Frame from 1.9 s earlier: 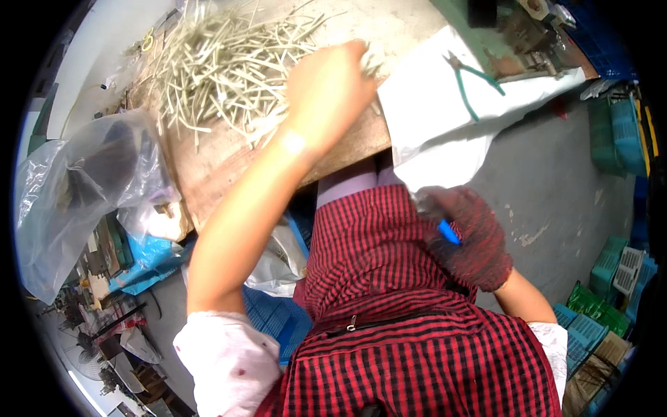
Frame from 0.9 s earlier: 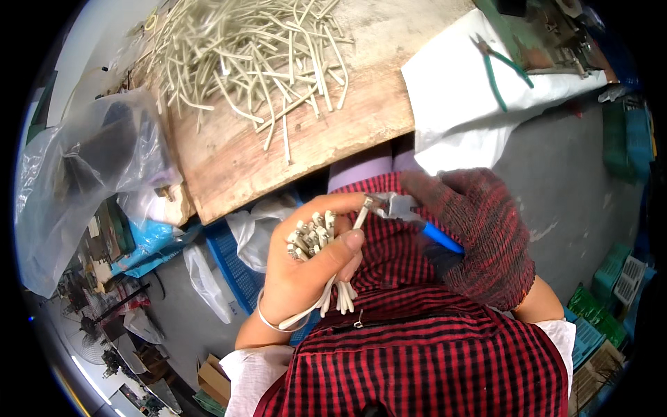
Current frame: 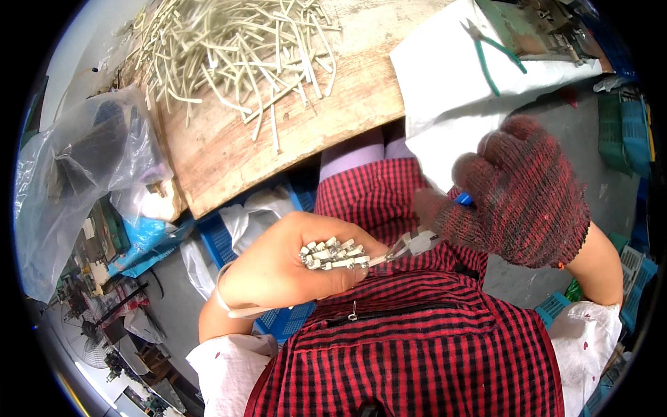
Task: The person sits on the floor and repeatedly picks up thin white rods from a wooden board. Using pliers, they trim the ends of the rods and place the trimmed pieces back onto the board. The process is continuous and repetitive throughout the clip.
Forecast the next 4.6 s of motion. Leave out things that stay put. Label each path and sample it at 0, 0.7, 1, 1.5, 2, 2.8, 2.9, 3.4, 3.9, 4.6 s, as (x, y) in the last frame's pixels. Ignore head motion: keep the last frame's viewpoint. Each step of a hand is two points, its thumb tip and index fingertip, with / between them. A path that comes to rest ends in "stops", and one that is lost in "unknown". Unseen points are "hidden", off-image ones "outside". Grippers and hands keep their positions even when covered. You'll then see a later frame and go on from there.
blue-handled pliers: (431, 234) (454, 192) (434, 196) (407, 204) (407, 210) (422, 235) (416, 227) (407, 220) (417, 222) (449, 185)
bundle of white rods: (331, 256) (251, 226) (246, 78) (273, 232) (295, 249) (307, 256) (303, 255) (303, 252) (304, 255) (342, 263)
left hand: (358, 291)/(375, 256) (289, 207)/(288, 187) (258, 78)/(234, 81) (309, 213)/(314, 187) (338, 239)/(349, 206) (349, 266)/(366, 239) (342, 259)/(359, 232) (340, 239)/(354, 213) (346, 251)/(361, 224) (358, 242)/(375, 230)
right hand: (458, 207)/(431, 199) (442, 207)/(438, 165) (426, 218)/(425, 174) (405, 228)/(390, 177) (430, 207)/(397, 177) (429, 233)/(404, 210) (433, 220)/(405, 194) (435, 222)/(388, 191) (429, 226)/(396, 192) (433, 210)/(437, 163)

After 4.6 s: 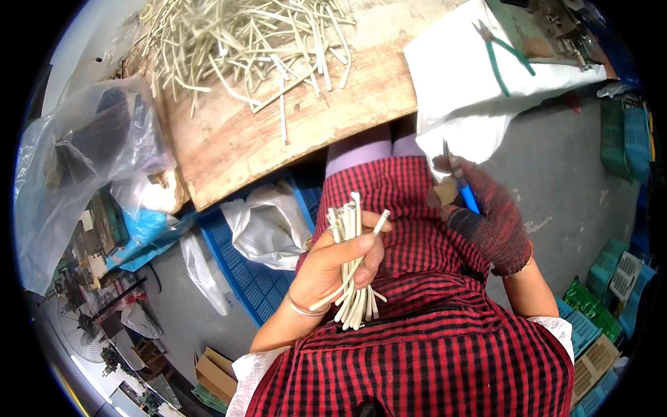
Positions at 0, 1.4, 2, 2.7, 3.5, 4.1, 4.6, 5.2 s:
blue-handled pliers: (461, 182) (466, 124) (476, 121) (449, 197) (440, 208) (452, 193) (420, 207) (431, 190)
bundle of white rods: (352, 259) (356, 258) (361, 244) (363, 236) (369, 246) (364, 250) (358, 244) (358, 255)
left hand: (369, 237)/(386, 226) (399, 242)/(401, 236) (389, 240)/(389, 230) (356, 235)/(364, 217) (373, 241)/(380, 224) (396, 252)/(393, 246) (384, 245)/(382, 242) (378, 258)/(381, 250)
right hand: (445, 207)/(449, 161) (434, 158)/(431, 122) (435, 140)/(438, 118) (418, 222)/(418, 173) (402, 233)/(405, 205) (414, 208)/(412, 172) (395, 223)/(388, 180) (427, 185)/(406, 153)

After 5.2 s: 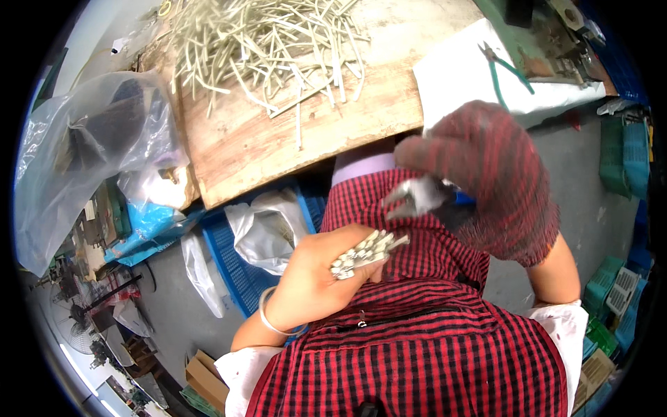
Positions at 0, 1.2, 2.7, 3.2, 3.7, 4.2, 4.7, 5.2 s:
blue-handled pliers: (434, 195) (415, 234) (417, 252) (437, 232) (443, 216) (415, 163) (427, 202) (434, 240)
bundle of white rods: (363, 255) (361, 250) (262, 222) hidden hidden hidden hidden hidden
thin white rod: (299, 101) (299, 101) (299, 101) (299, 101) (314, 159) (339, 249) (332, 270) (378, 264)
left hand: (382, 259)/(385, 252) (347, 249)/(371, 214) (274, 219)/(273, 215) (247, 228)/(235, 219) (242, 119)/(243, 112) (350, 211)/(352, 186) (370, 223)/(379, 189) (370, 283)/(384, 249)
right hand: (430, 190)/(412, 160) (441, 219)/(416, 197) (426, 302)/(399, 249) (446, 273)/(413, 237) (447, 240)/(418, 220) (432, 178)/(394, 171) (447, 230)/(432, 172) (478, 235)/(447, 210)

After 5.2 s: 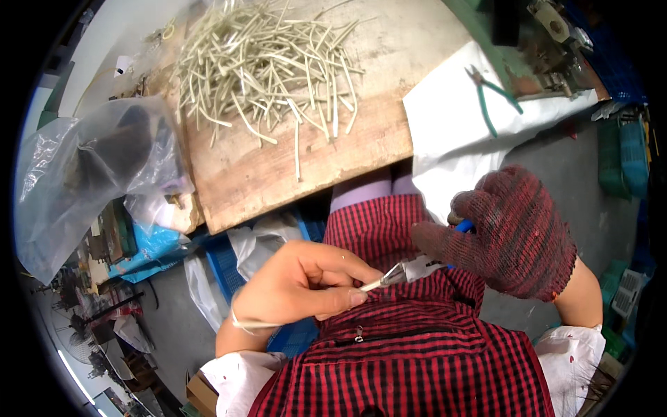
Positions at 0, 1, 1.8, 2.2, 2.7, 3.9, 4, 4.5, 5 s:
blue-handled pliers: (423, 265) (436, 233) (425, 231) (420, 240) (429, 264) (419, 263) (424, 256) (467, 194) (470, 209)
thin white rod: (367, 288) (353, 257) (330, 256) (331, 264) (334, 275) (341, 273) (334, 269) (326, 247) hidden
thin white rod: (297, 151) (297, 151) (343, 288) (332, 298) (320, 305) (318, 311) (317, 306) (323, 283) hidden
left hand: (361, 304)/(375, 274) (338, 262)/(346, 243) (368, 248)/(374, 211) (363, 252)/(373, 222) (370, 299)/(386, 274) (377, 299)/(386, 275) (373, 291)/(382, 267) (355, 246)/(382, 235) (303, 171)/(297, 154)
right hand: (466, 258)/(434, 237) (459, 230)/(443, 198) (434, 255)/(423, 196) (439, 251)/(414, 209) (453, 245)/(433, 229) (450, 226)/(451, 207) (451, 226)/(451, 208) (448, 221)/(446, 187) (456, 231)/(451, 207)

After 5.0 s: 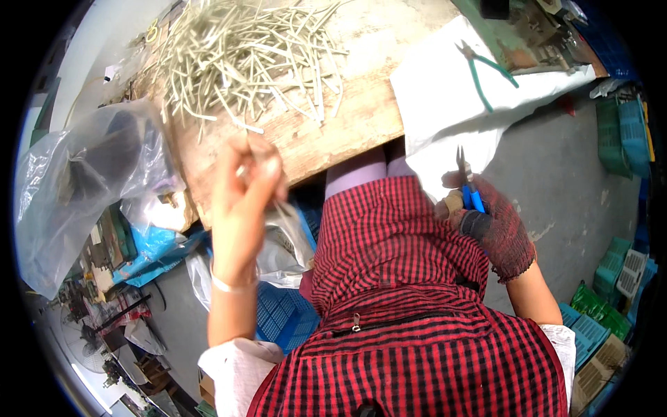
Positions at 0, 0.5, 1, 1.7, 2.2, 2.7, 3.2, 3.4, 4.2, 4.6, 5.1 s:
blue-handled pliers: (467, 188) (451, 202) (413, 223) (408, 223) (418, 249) (432, 247) (448, 219) (452, 214) (429, 237) (425, 257) (462, 213)
thin white rod: (318, 92) (287, 111) (322, 239) (318, 278) (310, 296) (310, 296) hidden hidden hidden hidden hidden
thin white rod: hidden hidden (291, 116) (291, 116) (291, 116) (291, 116) (293, 102) (293, 174) (321, 292) (318, 300) hidden
left hand: (284, 159)/(278, 142) (278, 128)/(271, 130) (306, 189)/(300, 170) (345, 240)/(362, 210) (358, 289)/(380, 262) (362, 279)/(381, 257) (267, 136)/(289, 122) (320, 163)/(327, 135) (369, 268)/(385, 243) (372, 296)/(390, 265) (337, 186)/(333, 175)
right hand: (453, 211)/(447, 186) (439, 224)/(430, 197) (420, 251)/(407, 193) (440, 239)/(422, 191) (447, 218)/(428, 210) (465, 226)/(444, 212) (452, 230)/(444, 191) (446, 232)/(443, 188) (456, 226)/(428, 199) (463, 220)/(437, 205) (465, 222)/(458, 183)

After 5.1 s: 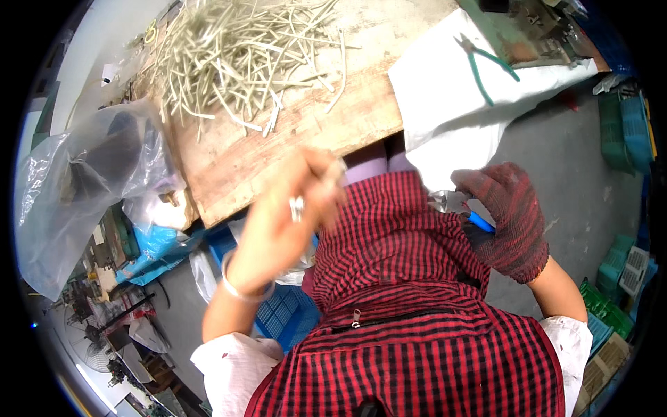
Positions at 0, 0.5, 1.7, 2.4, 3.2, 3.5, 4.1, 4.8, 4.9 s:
blue-handled pliers: (463, 208) (465, 210) (422, 218) (433, 242) (466, 212) (434, 217) (428, 243) (463, 210) (480, 196)
thin white rod: hidden (220, 61) (314, 276) (311, 285) hidden hidden hidden hidden hidden
thin white rod: hidden hidden (317, 110) (317, 110) (331, 94) (335, 267) (313, 289) (332, 244) (356, 113)
left hand: (336, 181)/(332, 171) (218, 67)/(225, 57) (361, 245)/(374, 215) (366, 282)/(383, 253) (304, 104)/(315, 89) (358, 226)/(360, 185) (370, 281)/(385, 255) (364, 204)/(375, 186) (368, 119)/(363, 102)
right hand: (466, 218)/(459, 179) (453, 225)/(451, 183) (452, 231)/(423, 199) (468, 211)/(449, 200) (453, 226)/(447, 187) (437, 240)/(421, 179) (463, 221)/(430, 208) (459, 220)/(448, 181) (461, 215)/(457, 171)

